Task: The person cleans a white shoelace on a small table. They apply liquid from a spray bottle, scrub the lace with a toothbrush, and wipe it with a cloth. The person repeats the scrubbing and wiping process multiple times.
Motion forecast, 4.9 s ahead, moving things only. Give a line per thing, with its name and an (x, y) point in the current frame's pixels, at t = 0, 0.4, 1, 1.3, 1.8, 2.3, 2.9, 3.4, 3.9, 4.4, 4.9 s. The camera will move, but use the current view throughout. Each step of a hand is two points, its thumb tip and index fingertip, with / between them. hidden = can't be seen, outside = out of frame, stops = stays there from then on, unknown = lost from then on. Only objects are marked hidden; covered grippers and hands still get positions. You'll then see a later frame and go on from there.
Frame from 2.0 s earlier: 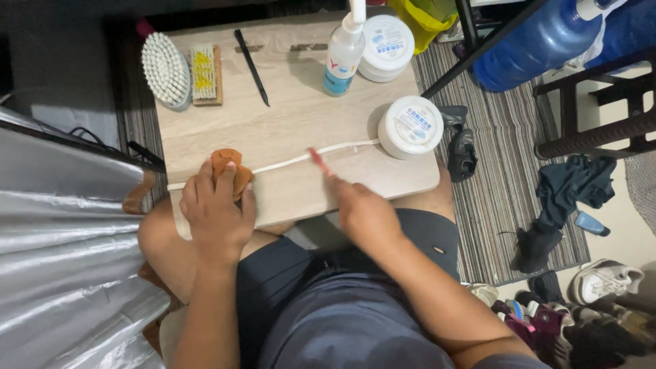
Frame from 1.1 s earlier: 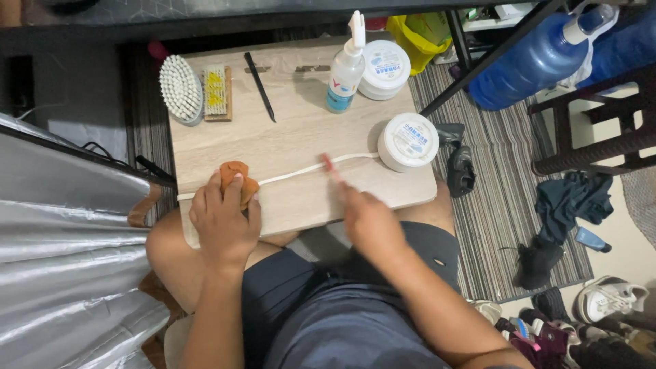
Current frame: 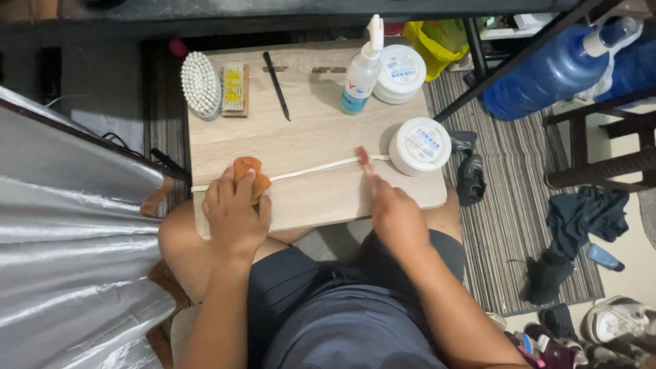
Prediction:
red toothbrush: (368, 166) (364, 169) (367, 166) (326, 180) (354, 167) (370, 166) (371, 163) (371, 165) (369, 164) (363, 166) (347, 167)
orange cloth: (251, 174) (251, 176) (249, 175) (249, 174) (247, 175) (248, 174) (249, 172) (241, 161) (297, 169) stops
left hand: (267, 194)/(254, 174) (266, 196)/(253, 175) (265, 193)/(251, 175) (265, 192)/(252, 173) (263, 193)/(250, 173) (263, 193)/(251, 173) (263, 193)/(251, 171) (256, 180)/(247, 158) (301, 193)/(303, 167) stops
right hand: (380, 201)/(375, 181) (377, 204)/(369, 181) (381, 197)/(375, 184) (346, 216)/(338, 195) (365, 203)/(361, 183) (382, 202)/(377, 178) (382, 197)/(376, 176) (383, 197)/(381, 177) (381, 203)/(377, 185) (375, 205)/(371, 180) (365, 203)/(358, 181)

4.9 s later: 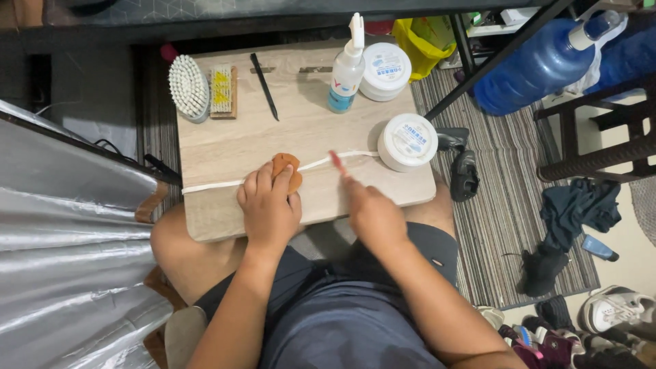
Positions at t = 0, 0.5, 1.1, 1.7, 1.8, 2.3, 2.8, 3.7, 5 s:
red toothbrush: (339, 167) (331, 171) (356, 161) (363, 156) (359, 160) (353, 159) (359, 162) (346, 163) (351, 162)
right hand: (357, 202)/(350, 180) (351, 206)/(344, 188) (365, 198)/(363, 177) (365, 180)/(370, 181) (360, 184)/(364, 182) (356, 190)/(358, 179) (365, 188)/(364, 178) (354, 190)/(356, 184) (356, 189)/(357, 183)

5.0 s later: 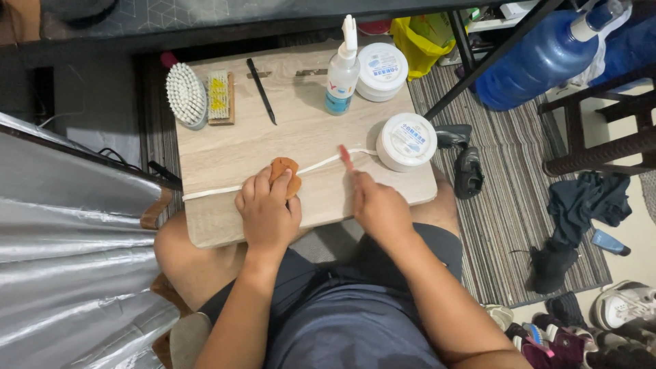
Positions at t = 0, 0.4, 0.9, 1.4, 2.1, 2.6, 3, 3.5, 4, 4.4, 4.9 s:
red toothbrush: (348, 162) (323, 175) (335, 169) (336, 169) (312, 181) (329, 170) (342, 162) (323, 172) (313, 180) (345, 161) (354, 159)
right hand: (355, 190)/(356, 182) (340, 204)/(337, 196) (350, 195)/(347, 187) (350, 195)/(347, 186) (333, 209)/(325, 201) (344, 203)/(341, 190) (356, 188)/(355, 180) (339, 198)/(335, 190) (332, 206)/(326, 199) (355, 187)/(354, 182) (363, 185)/(363, 177)

